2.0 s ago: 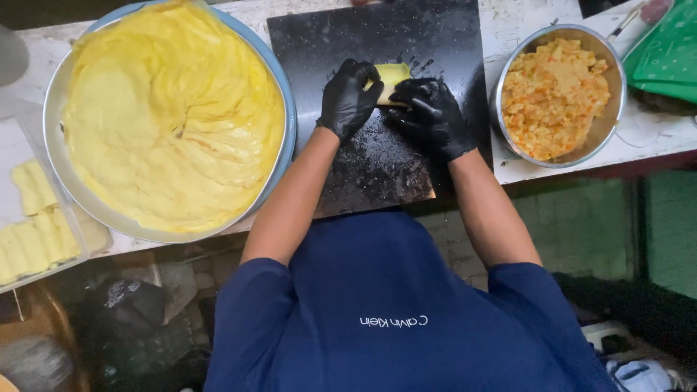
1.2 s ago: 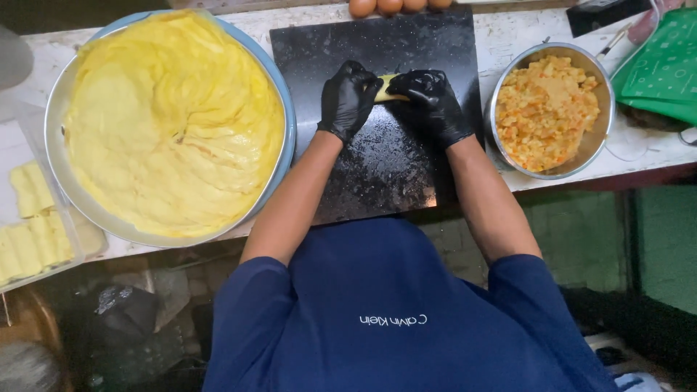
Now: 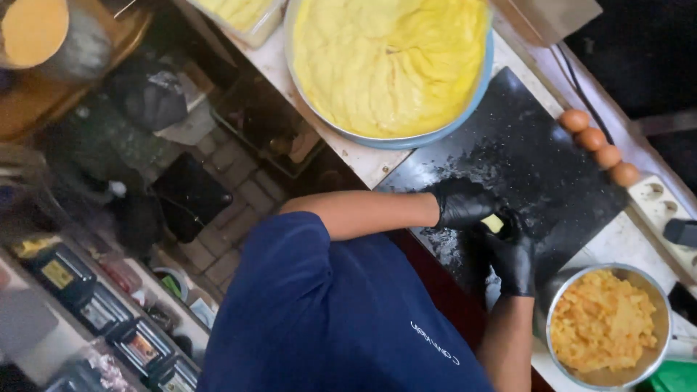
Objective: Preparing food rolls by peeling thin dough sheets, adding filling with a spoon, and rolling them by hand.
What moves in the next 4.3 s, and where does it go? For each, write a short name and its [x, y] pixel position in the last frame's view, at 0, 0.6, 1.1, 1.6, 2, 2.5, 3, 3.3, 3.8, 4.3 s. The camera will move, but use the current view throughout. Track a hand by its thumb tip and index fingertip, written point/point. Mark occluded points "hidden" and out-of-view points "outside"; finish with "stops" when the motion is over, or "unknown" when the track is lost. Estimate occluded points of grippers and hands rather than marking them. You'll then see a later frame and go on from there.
filled yellow dough roll: [492, 223] [307, 47] outside outside outside outside stops
thin round dough sheet: hidden hidden hidden hidden hidden hidden hidden hidden [380, 2] outside
left hand: [492, 220]/[497, 204] [286, 54]/[296, 44] outside outside outside outside outside outside outside outside
right hand: [479, 225]/[501, 199] [285, 34]/[269, 1] outside outside outside outside outside outside [398, 6]/outside outside

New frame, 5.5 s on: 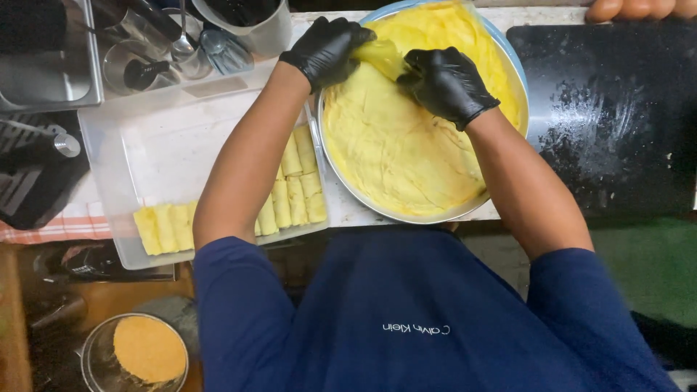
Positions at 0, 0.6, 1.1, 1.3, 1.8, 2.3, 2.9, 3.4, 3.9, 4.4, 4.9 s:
thin round dough sheet: [378, 65] [379, 101] [426, 127] [519, 126] [643, 177] [608, 147] [609, 140] stops
portion of orange vegetable filling: hidden hidden hidden hidden hidden hidden hidden hidden outside outside [647, 169]
left hand: [356, 64]/[374, 39] [350, 112]/[334, 116] [422, 139]/[414, 131] [524, 148]/[527, 127] [664, 169]/[658, 156] [616, 128]/[624, 110] outside outside outside outside [633, 175]/[642, 166]
right hand: [400, 80]/[408, 73] [405, 109]/[406, 80] [467, 125]/[470, 94] [569, 130]/[573, 96] outside [668, 106]/[666, 91] outside outside outside outside [643, 177]/[641, 162]

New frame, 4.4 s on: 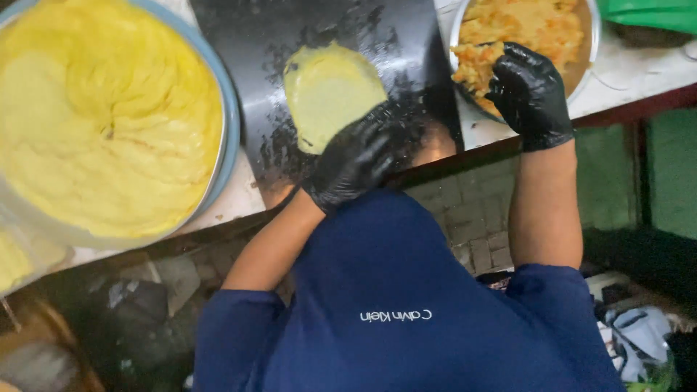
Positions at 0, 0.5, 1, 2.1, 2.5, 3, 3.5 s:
portion of orange vegetable filling: [481, 72] [328, 131] [335, 129] [338, 134] [347, 131] stops
left hand: [394, 146]/[399, 122] [321, 140]/[318, 130] [342, 143]/[325, 115] [345, 152]/[341, 117] [352, 143]/[346, 126] [354, 139]/[351, 129] [326, 145]/[341, 121]
right hand: [490, 74]/[484, 71] [327, 141]/[323, 125] [344, 146]/[338, 117] [345, 129]/[353, 111] [354, 138]/[359, 120] [364, 123]/[369, 106] [608, 84]/[610, 65]

